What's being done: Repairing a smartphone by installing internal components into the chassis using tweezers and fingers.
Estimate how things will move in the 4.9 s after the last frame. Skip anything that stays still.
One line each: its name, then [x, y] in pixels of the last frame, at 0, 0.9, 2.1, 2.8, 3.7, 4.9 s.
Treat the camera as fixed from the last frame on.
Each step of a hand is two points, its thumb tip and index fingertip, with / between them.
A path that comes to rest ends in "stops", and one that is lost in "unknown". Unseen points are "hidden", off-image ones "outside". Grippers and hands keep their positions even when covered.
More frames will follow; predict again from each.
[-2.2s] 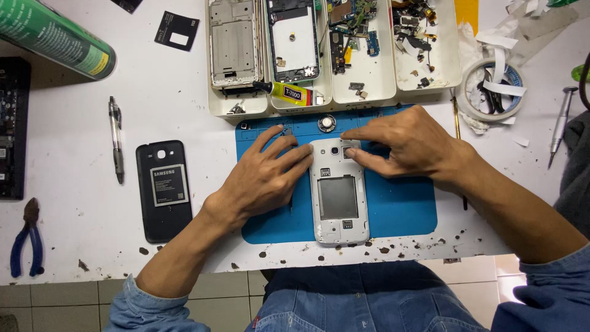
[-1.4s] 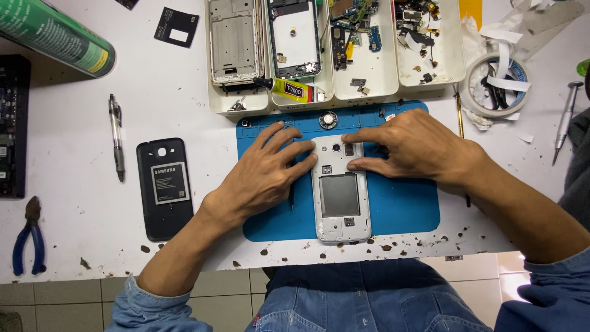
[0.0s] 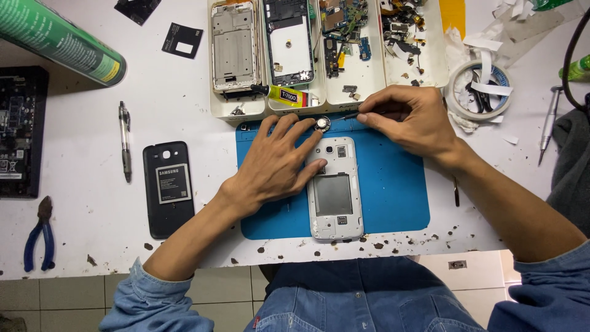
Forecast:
thin black precision screwdriver: [360, 113] [352, 130] [360, 123] [418, 73] [415, 76] [293, 120]
left hand: [323, 159]/[321, 133] [327, 171]/[319, 133] [328, 170]/[319, 134] [302, 141]/[303, 137] [219, 118]/[229, 111] [220, 118]/[226, 113]
right hand: [363, 116]/[361, 107] [348, 131]/[344, 127] [363, 130]/[360, 127] [411, 72]/[412, 60] [405, 79]/[410, 77] [299, 128]/[293, 115]

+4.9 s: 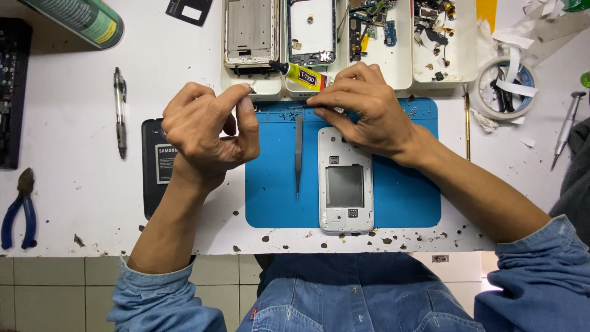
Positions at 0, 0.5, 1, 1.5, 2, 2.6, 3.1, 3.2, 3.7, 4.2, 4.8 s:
thin black precision screwdriver: [312, 105] [305, 112] [306, 111] [381, 108] [381, 137] [379, 138] [379, 138] [379, 138] [380, 138] [389, 133] [375, 122]
left hand: [240, 95]/[247, 90] [243, 97]/[250, 92] [244, 97]/[252, 93] [267, 100]/[273, 90] [330, 155]/[333, 141] [330, 156]/[330, 146] [330, 157]/[329, 145] [330, 157]/[329, 145] [333, 161]/[334, 146] [338, 170]/[334, 151] [341, 183]/[337, 171]
right hand: [317, 114]/[313, 99] [309, 118]/[302, 108] [312, 118]/[305, 107] [395, 110]/[390, 100] [391, 140]/[387, 132] [390, 139]/[385, 131] [389, 138]/[384, 131] [389, 138]/[384, 131] [390, 137]/[385, 131] [397, 129]/[396, 111] [377, 119]/[371, 109]

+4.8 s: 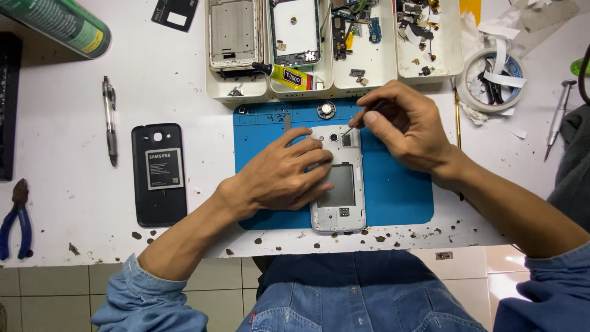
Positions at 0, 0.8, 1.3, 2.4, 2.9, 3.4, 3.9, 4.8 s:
thin black precision screwdriver: [361, 118] [349, 130] [347, 130] [338, 138] [340, 140] [342, 138] [345, 136] [340, 140]
left hand: [331, 181]/[327, 170] [331, 184]/[324, 173] [331, 182]/[324, 173] [331, 184]/[316, 178] [320, 159]/[314, 153] [310, 141]/[307, 140] [310, 142]/[308, 143] [316, 153]/[320, 152]
right hand: [363, 115]/[357, 106] [353, 127]/[344, 119] [351, 130]/[342, 121] [346, 140]/[333, 132] [343, 140]/[333, 136] [348, 138]/[338, 134] [345, 138]/[341, 131] [346, 142]/[339, 138]

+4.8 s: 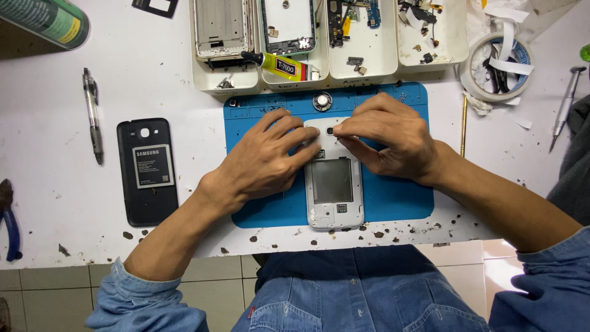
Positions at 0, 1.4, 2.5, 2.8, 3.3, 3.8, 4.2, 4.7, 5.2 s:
left hand: [312, 148]/[315, 147] [308, 147]/[315, 149] [309, 147]/[316, 148] [306, 145]/[315, 148] [306, 146]/[316, 148] [300, 133]/[311, 138] [283, 173]/[297, 158] [283, 191]/[295, 180] [280, 189]/[288, 178]

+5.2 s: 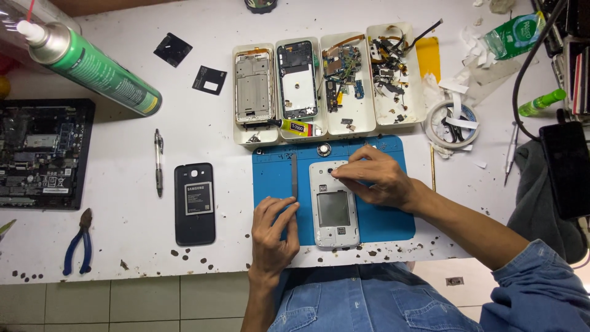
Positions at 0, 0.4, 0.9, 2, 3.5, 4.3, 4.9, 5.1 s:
thin black precision screwdriver: [334, 174] [333, 173] [333, 172] [335, 172] [338, 166] [334, 176] [372, 139] hidden
left hand: [292, 213]/[298, 204] [292, 212]/[298, 204] [292, 210]/[298, 203] [293, 212]/[301, 205] [312, 177]/[317, 177] [313, 177]/[318, 177] [305, 169]/[313, 163] [312, 173]/[314, 166]
right hand: [339, 179]/[334, 174] [338, 178]/[334, 172] [338, 176]/[334, 170] [337, 172]/[333, 169] [341, 164]/[338, 157] [337, 176]/[334, 173] [369, 139]/[361, 138] [351, 170]/[349, 159]

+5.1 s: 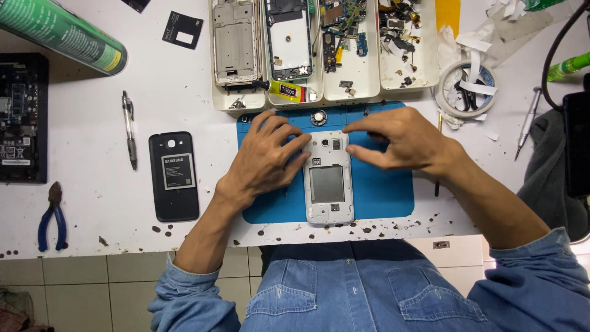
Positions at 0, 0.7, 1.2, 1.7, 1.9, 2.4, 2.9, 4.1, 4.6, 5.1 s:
white smartphone chassis: [328, 178] [328, 178] [328, 178] [328, 178] [323, 175] [327, 161] [328, 152] [341, 158] stops
dark metal tweezers: [285, 188] [285, 188] [285, 188] [285, 188] [285, 188] [285, 188] [285, 188] [285, 188] [282, 159] [264, 169]
left hand: [306, 147]/[308, 138] [312, 166]/[315, 135] [327, 169]/[340, 134] [325, 172]/[337, 114] [319, 168]/[327, 122] [305, 147]/[302, 118] [300, 148]/[292, 127] [285, 147]/[270, 159] [283, 150]/[275, 159] [261, 159]/[255, 167]
right hand: [350, 144]/[348, 131] [351, 146]/[347, 134] [368, 127]/[373, 128] [359, 159]/[369, 161] [347, 192]/[356, 185] [356, 158]/[358, 164] [353, 175]/[353, 124] [354, 187]/[359, 131] [358, 186]/[361, 130] [345, 187]/[350, 133]

